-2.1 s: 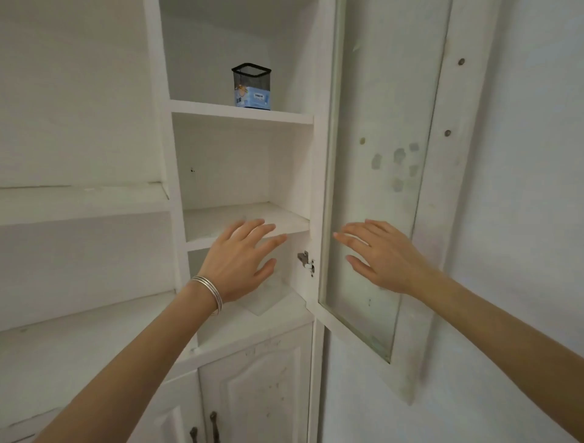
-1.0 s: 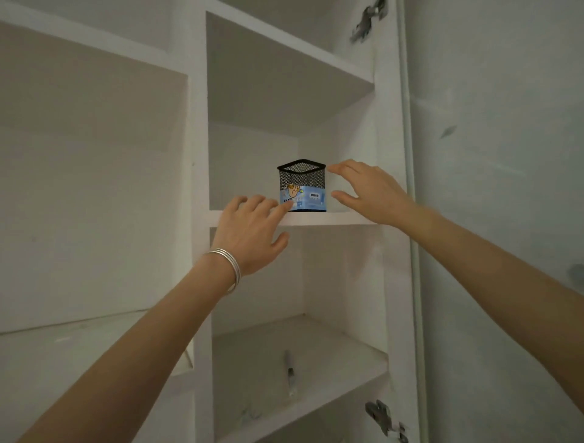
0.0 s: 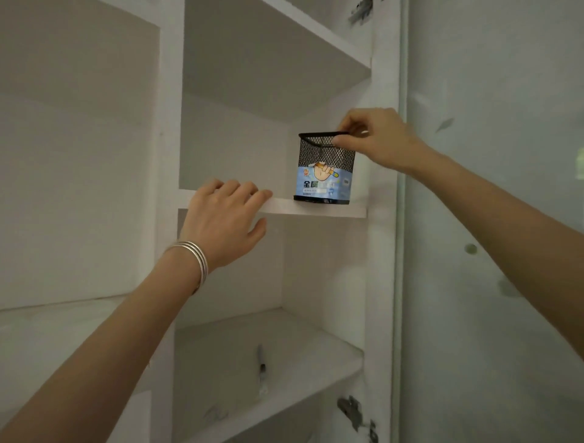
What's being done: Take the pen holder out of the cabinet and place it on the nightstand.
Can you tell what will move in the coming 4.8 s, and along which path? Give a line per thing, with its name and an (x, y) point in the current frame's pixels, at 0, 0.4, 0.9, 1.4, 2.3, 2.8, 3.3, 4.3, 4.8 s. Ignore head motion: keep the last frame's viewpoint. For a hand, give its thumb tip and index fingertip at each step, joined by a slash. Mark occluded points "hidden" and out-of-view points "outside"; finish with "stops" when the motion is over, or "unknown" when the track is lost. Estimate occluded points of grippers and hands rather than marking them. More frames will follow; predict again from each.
black mesh pen holder: (325, 168) (456, 342) hidden hidden hidden hidden hidden hidden hidden
left hand: (262, 218)/(258, 200) (338, 347)/(340, 299) unknown
right hand: (332, 139)/(337, 138) (477, 318)/(478, 309) unknown

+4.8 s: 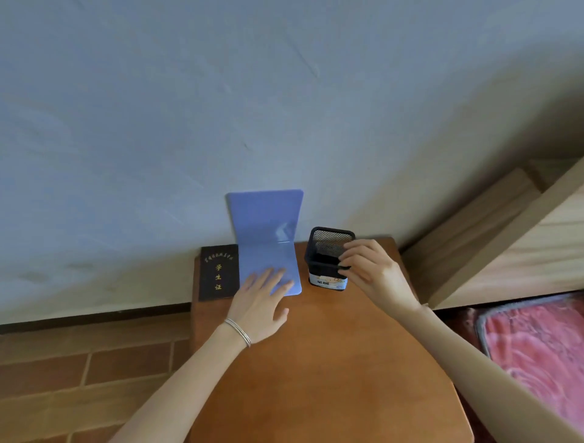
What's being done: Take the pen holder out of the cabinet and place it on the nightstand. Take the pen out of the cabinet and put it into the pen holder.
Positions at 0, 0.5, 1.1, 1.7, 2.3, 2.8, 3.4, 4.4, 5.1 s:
black mesh pen holder: (328, 259) (318, 242) (317, 242) (334, 230) (334, 230) hidden hidden hidden hidden
left hand: (284, 310)/(283, 294) (284, 305)/(287, 289) (286, 304)/(287, 288) (276, 243)/(264, 247) unknown
right hand: (343, 266)/(345, 266) (342, 253)/(339, 251) (341, 249)/(338, 246) (360, 222)/(345, 190) unknown

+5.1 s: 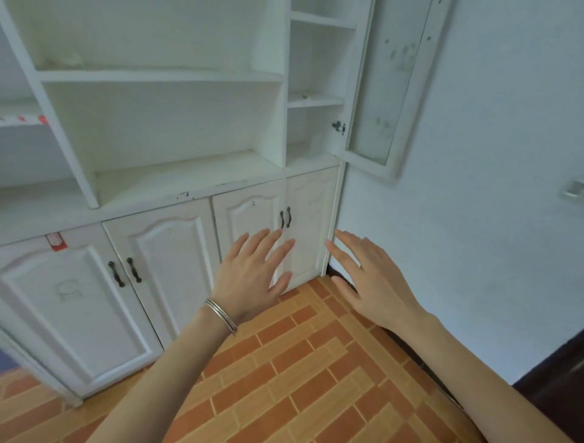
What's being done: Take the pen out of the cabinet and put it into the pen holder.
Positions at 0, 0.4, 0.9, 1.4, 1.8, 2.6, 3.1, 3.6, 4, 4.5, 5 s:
white and black pen: (305, 96) (305, 96) (305, 96) (305, 96) (305, 96) (305, 96) (309, 98) (342, 101) (370, 113) (401, 151) (395, 243)
left hand: (288, 270)/(286, 244) (294, 197)/(294, 181) (295, 172)/(295, 162) (312, 138)/(309, 131) (310, 126)/(308, 118) (299, 115)/(298, 102) (300, 115)/(298, 103) (327, 114)/(326, 104) (355, 120)/(359, 111) (391, 154)/(407, 150) (394, 251)/(422, 249)
right hand: (335, 274)/(331, 241) (323, 202)/(322, 179) (316, 173)/(316, 160) (330, 139)/(328, 130) (327, 126)/(325, 117) (311, 106)/(307, 96) (314, 100)/(314, 101) (350, 103)/(349, 104) (377, 115)/(378, 116) (407, 159)/(410, 158) (392, 268)/(398, 260)

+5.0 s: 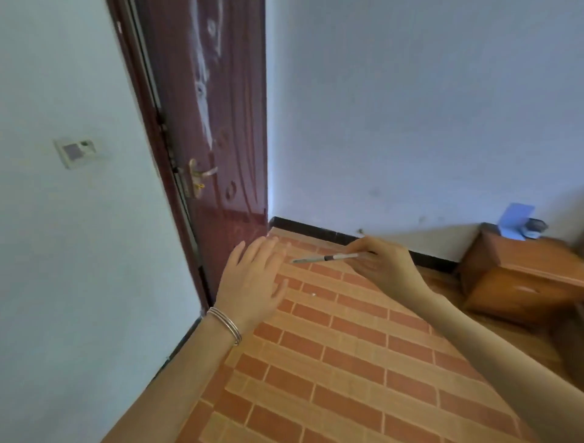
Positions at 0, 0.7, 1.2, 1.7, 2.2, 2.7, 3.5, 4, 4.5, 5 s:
white and black pen: (327, 258) outside outside outside outside outside (573, 194) (548, 218) (556, 209) hidden
left hand: (284, 285)/(283, 251) (532, 284)/(524, 267) (563, 225)/(558, 215) (574, 222)/(563, 219) outside (573, 184)/(568, 184) (557, 195)/(550, 198) (540, 208)/(533, 210) (543, 197)/(534, 200) (555, 171)/(545, 173)
right hand: (349, 264)/(347, 254) outside outside outside outside outside (579, 196)/(577, 195) (556, 220)/(551, 220) (559, 211)/(554, 209) (573, 173)/(563, 172)

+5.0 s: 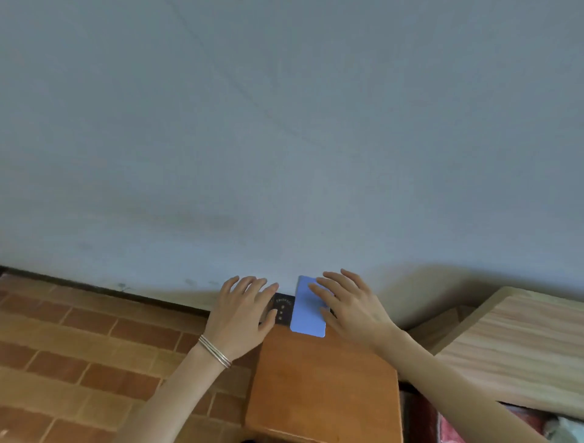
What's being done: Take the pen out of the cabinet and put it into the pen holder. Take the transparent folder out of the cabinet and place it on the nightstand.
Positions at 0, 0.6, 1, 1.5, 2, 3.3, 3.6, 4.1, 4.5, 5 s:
left hand: (272, 309)/(270, 294) outside unknown
right hand: (324, 306)/(315, 288) outside outside unknown

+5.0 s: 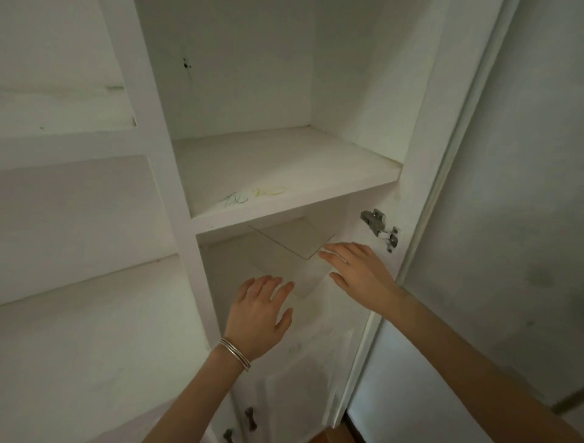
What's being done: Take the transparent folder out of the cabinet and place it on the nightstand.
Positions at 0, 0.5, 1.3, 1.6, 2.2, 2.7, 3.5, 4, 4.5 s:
transparent L-shaped folder stand: (294, 256) (293, 261) (371, 345) outside hidden hidden hidden hidden hidden
left hand: (290, 309)/(288, 288) (283, 299)/(279, 280) (330, 310)/(336, 297) (399, 399)/(401, 399) unknown
right hand: (334, 276)/(323, 253) (316, 263)/(317, 262) (412, 338)/(410, 344) outside unknown

